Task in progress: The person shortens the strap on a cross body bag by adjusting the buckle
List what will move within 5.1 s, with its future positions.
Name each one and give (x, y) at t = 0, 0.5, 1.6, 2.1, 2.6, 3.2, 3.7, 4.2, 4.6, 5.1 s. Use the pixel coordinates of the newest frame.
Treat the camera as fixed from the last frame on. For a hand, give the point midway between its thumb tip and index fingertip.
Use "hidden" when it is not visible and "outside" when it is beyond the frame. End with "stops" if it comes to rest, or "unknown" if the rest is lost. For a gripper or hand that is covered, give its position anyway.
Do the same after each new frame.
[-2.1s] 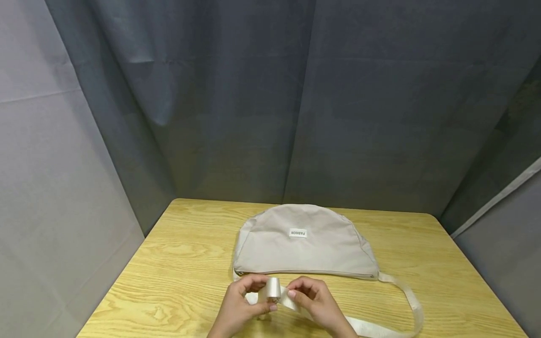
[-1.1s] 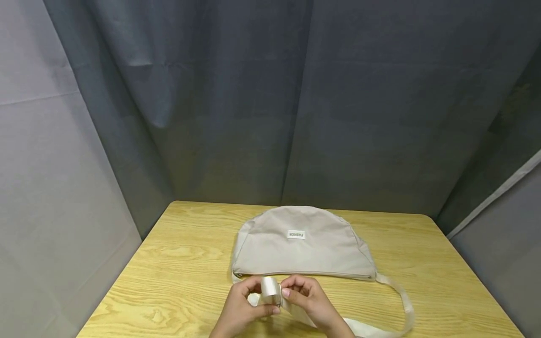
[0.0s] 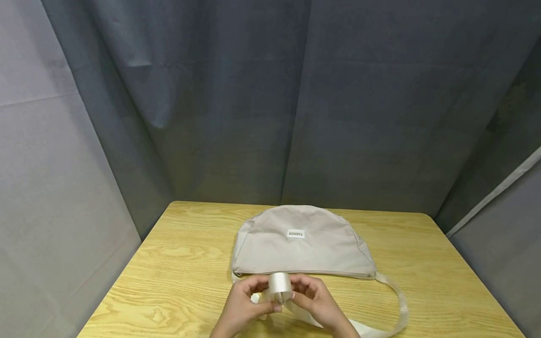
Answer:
cream bag strap with metal buckle: (280, 288) (279, 289) (288, 290) (290, 291) (295, 290) (290, 293) stops
left hand: (287, 289) (284, 290) (283, 291) (283, 290) (268, 285) (284, 287) (271, 287) (268, 288) (269, 286) (280, 288)

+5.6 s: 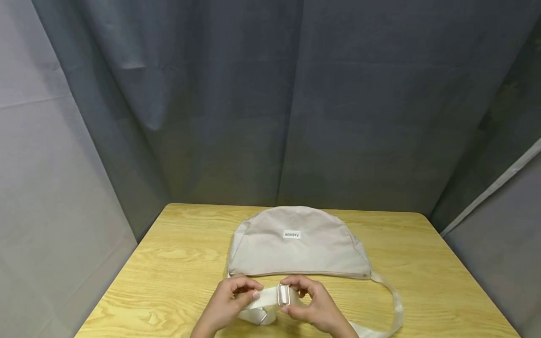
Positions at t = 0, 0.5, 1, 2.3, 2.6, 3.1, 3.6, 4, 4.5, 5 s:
cream bag strap with metal buckle: (283, 295) (281, 295) (275, 296) (268, 296) (270, 296) (277, 300) (275, 294) (272, 293) (274, 296) (277, 296)
left hand: (270, 287) (285, 292) (281, 291) (279, 292) (279, 292) (290, 297) (286, 293) (283, 291) (285, 293) (287, 296)

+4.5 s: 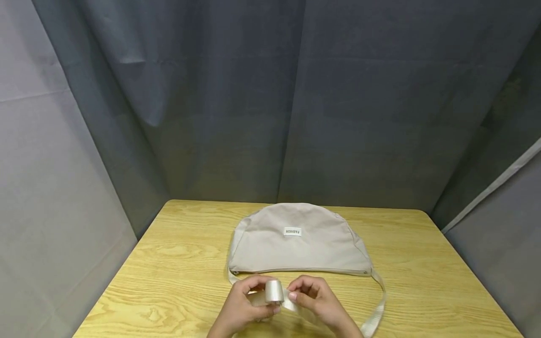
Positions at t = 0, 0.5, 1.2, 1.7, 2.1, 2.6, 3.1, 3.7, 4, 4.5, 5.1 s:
cream bag strap with metal buckle: (275, 293) (278, 293) (280, 291) stops
left hand: (286, 291) (288, 293) (287, 292) (288, 292) (286, 292) (280, 286) (277, 289) (259, 286) (263, 285) (280, 285) (270, 289)

